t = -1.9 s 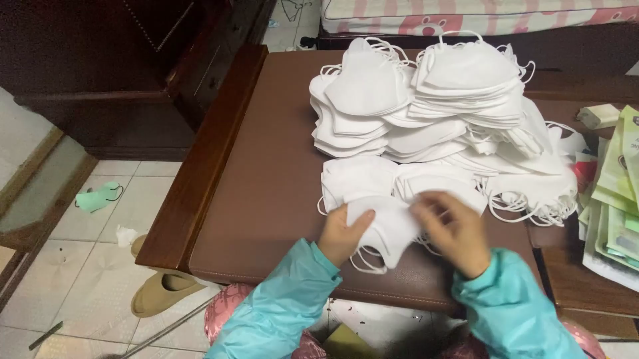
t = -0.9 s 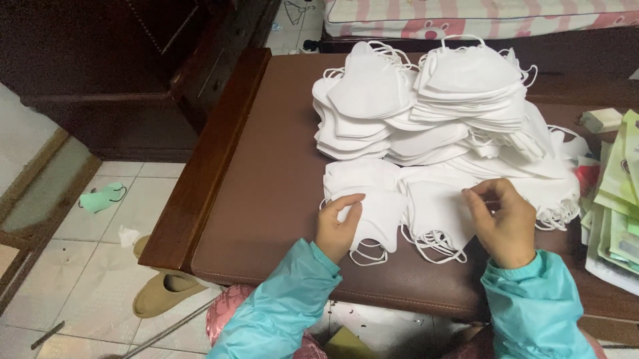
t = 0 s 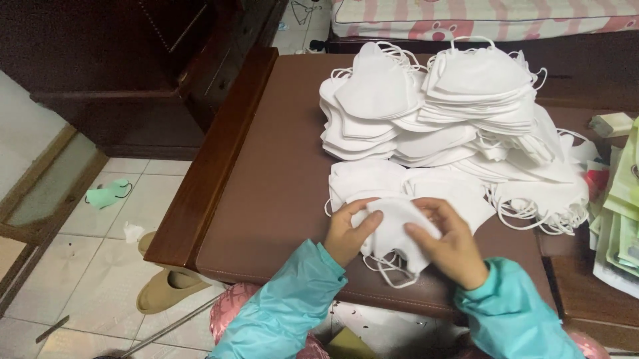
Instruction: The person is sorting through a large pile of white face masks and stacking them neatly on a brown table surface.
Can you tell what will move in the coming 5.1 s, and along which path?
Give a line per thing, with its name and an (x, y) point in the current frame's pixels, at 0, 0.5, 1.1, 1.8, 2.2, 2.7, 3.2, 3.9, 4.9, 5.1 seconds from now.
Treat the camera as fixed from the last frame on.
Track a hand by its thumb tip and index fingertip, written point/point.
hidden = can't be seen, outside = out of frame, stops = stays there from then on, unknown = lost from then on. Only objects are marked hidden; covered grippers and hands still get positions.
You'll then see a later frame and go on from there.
stack of white face masks: (381, 229) (377, 212) (380, 216) (380, 219) (381, 218) (384, 219) (385, 225) stops
white face mask: hidden (445, 207) (462, 192) hidden hidden hidden hidden hidden hidden hidden
white face mask: hidden hidden hidden (443, 203) (443, 203) (458, 187) (390, 221) hidden hidden hidden
white face mask: hidden hidden hidden hidden hidden hidden hidden (442, 202) (392, 220) hidden
left hand: (382, 214)/(380, 201) (353, 200)/(342, 172) (360, 200)/(365, 195) (359, 204)/(352, 179) (358, 204)/(366, 196) (359, 203)/(366, 196) (368, 204)/(368, 205) (366, 204)/(360, 219) (375, 203)/(371, 210) (370, 204)/(361, 219)
right hand: (406, 229)/(414, 203) (453, 212)/(475, 183) (493, 189)/(502, 187) (456, 212)/(476, 186) (455, 213)/(475, 185) (490, 187)/(498, 188) (423, 212)/(428, 198) (450, 212)/(475, 173) (421, 212)/(422, 208) (449, 198)/(453, 195)

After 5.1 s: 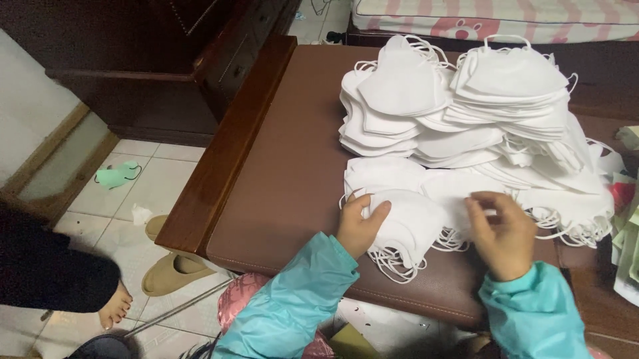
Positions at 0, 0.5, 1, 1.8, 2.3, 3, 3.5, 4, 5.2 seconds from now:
stack of white face masks: (401, 225) (407, 225) (405, 223) (398, 220) (396, 214) (393, 222) (366, 188) (361, 186) (396, 227)
white face mask: (457, 199) (457, 199) (457, 199) (401, 210) hidden hidden hidden hidden hidden
white face mask: hidden hidden hidden hidden (458, 198) (421, 202) (370, 184) hidden hidden
white face mask: hidden hidden hidden hidden hidden hidden (424, 210) (434, 207) (403, 219)
left hand: (388, 203)/(378, 217) (390, 208)/(392, 201) (386, 205)/(387, 201) (383, 199)/(377, 189) (377, 201)/(382, 189) (380, 196)/(386, 193) (345, 169)/(348, 167) (343, 177)/(335, 162) (382, 197)/(392, 190)
right hand: (471, 202)/(474, 199) (464, 211)/(501, 172) (482, 201)/(503, 173) (441, 218)/(443, 204) (468, 206)/(491, 178) (455, 208)/(459, 204) (420, 225)/(440, 193) (457, 210)/(471, 189) (429, 216)/(430, 214)

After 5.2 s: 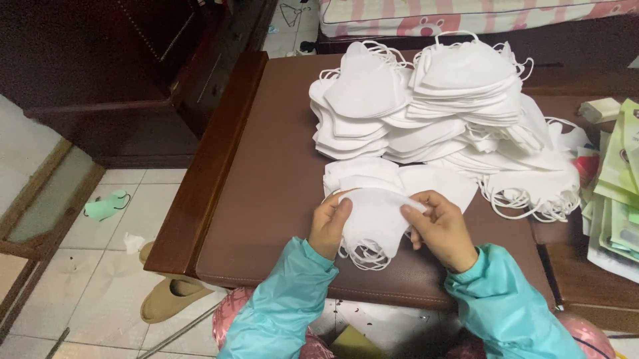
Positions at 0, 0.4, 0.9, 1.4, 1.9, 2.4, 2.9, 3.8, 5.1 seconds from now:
stack of white face masks: (373, 223) (371, 219) (372, 219) (372, 222) (330, 193) (327, 194) (348, 209) (342, 216) (317, 193)
white face mask: hidden (436, 190) (442, 185) (375, 215) hidden hidden hidden hidden hidden
white face mask: hidden hidden hidden hidden (385, 211) (419, 193) (367, 203) hidden hidden
white face mask: hidden hidden hidden hidden hidden hidden hidden (374, 199) (321, 188)
left hand: (355, 197)/(365, 189) (345, 194)/(345, 180) (342, 197)/(347, 187) (352, 196)/(350, 186) (306, 181)/(306, 169) (302, 182)/(305, 172) (333, 189)/(332, 181) (329, 187)/(332, 181) (288, 182)/(289, 186)
right hand: (404, 210)/(406, 207) (448, 195)/(471, 172) (483, 177)/(487, 178) (412, 206)/(410, 200) (386, 213)/(399, 179) (455, 178)/(463, 189) (396, 205)/(401, 184) (409, 188)/(408, 183) (465, 184)/(477, 164)

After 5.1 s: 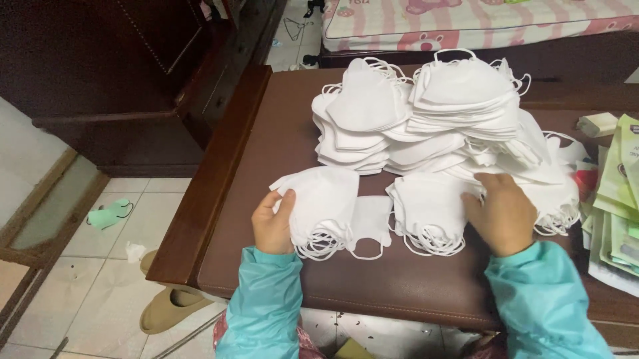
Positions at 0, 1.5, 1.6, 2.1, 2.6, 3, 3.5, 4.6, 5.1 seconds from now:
stack of white face masks: (319, 202) (363, 218) (366, 217) (365, 213) (360, 213) (368, 223) stops
white face mask: hidden hidden hidden (432, 202) (428, 203) (372, 219) hidden hidden hidden
white face mask: hidden hidden hidden hidden hidden hidden hidden (418, 201) (371, 219)
left hand: (291, 192)/(292, 196) (341, 201)/(344, 192) (335, 193)/(346, 190) (347, 206)/(360, 200) (348, 199)/(353, 193) (350, 209)/(353, 203) (344, 210)/(351, 200) (345, 206)/(336, 179) (349, 206)/(346, 197)
right hand: (466, 195)/(477, 176) (390, 205)/(392, 188) (386, 206)/(390, 188) (447, 200)/(459, 180) (455, 192)/(458, 187) (416, 210)/(425, 190) (465, 201)/(479, 184) (445, 195)/(442, 193) (437, 199)/(441, 185)

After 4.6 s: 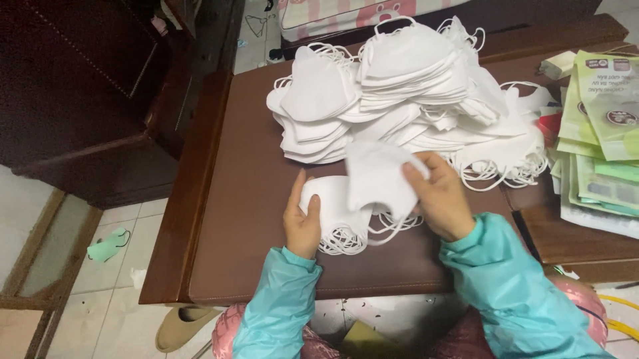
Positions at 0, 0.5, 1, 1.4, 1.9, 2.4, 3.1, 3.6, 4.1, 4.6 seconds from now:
white face mask: (383, 177) (345, 203) hidden hidden hidden hidden hidden hidden hidden hidden
white face mask: hidden (389, 177) (403, 171) (369, 177) (390, 165) (346, 205) hidden hidden hidden hidden
white face mask: hidden hidden hidden hidden hidden (403, 169) (398, 176) (377, 181) (346, 201) hidden
white face mask: hidden hidden hidden hidden hidden hidden hidden hidden (402, 179) (420, 157)
left hand: (315, 196)/(302, 171) (321, 194)/(318, 186) (318, 196)/(323, 189) (293, 191)/(325, 189) (294, 189)/(325, 187) (314, 191)/(324, 192) (324, 196)/(324, 195) (313, 189)/(325, 195) (323, 197)/(323, 195) (319, 196)/(317, 190)
right hand: (407, 167)/(405, 165) (401, 172)/(404, 158) (438, 160)/(441, 157) (404, 172)/(406, 168) (433, 157)/(426, 151) (371, 195)/(370, 188) (426, 160)/(426, 153) (416, 165)/(417, 158) (419, 179)/(434, 153) (455, 145)/(458, 131)

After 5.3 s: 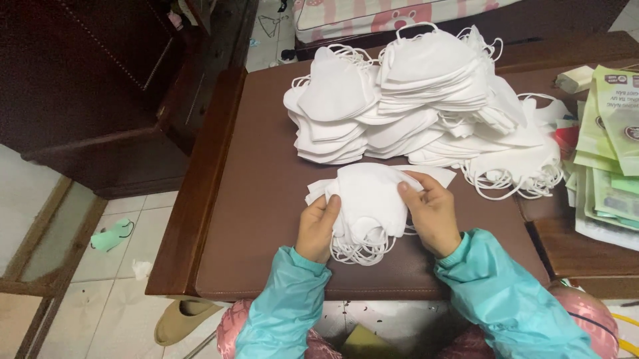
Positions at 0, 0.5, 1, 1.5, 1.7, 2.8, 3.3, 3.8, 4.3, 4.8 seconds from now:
white face mask: (373, 197) (381, 195) (361, 205) hidden hidden hidden hidden hidden hidden hidden
white face mask: hidden hidden (411, 187) (411, 187) (412, 187) (367, 206) hidden hidden hidden hidden
white face mask: hidden hidden hidden hidden hidden (411, 185) (443, 155) (367, 202) hidden hidden
white face mask: hidden hidden hidden hidden hidden hidden (417, 188) (417, 188) (417, 188) (392, 188)
left hand: (335, 193)/(346, 201) (328, 189)/(341, 187) (343, 204)/(345, 190) (341, 205)/(346, 194) (340, 205)/(345, 194) (350, 203)/(349, 199) (342, 207)/(323, 176) (346, 203)/(344, 207) (345, 208)/(323, 178) (341, 196)/(352, 194)
right hand: (406, 185)/(405, 176) (418, 177)/(413, 169) (437, 171)/(446, 152) (426, 190)/(444, 164) (437, 180)/(444, 166) (423, 190)/(439, 161) (478, 152)/(483, 151) (419, 182)/(428, 161) (446, 180)/(455, 160) (420, 183)/(418, 171)

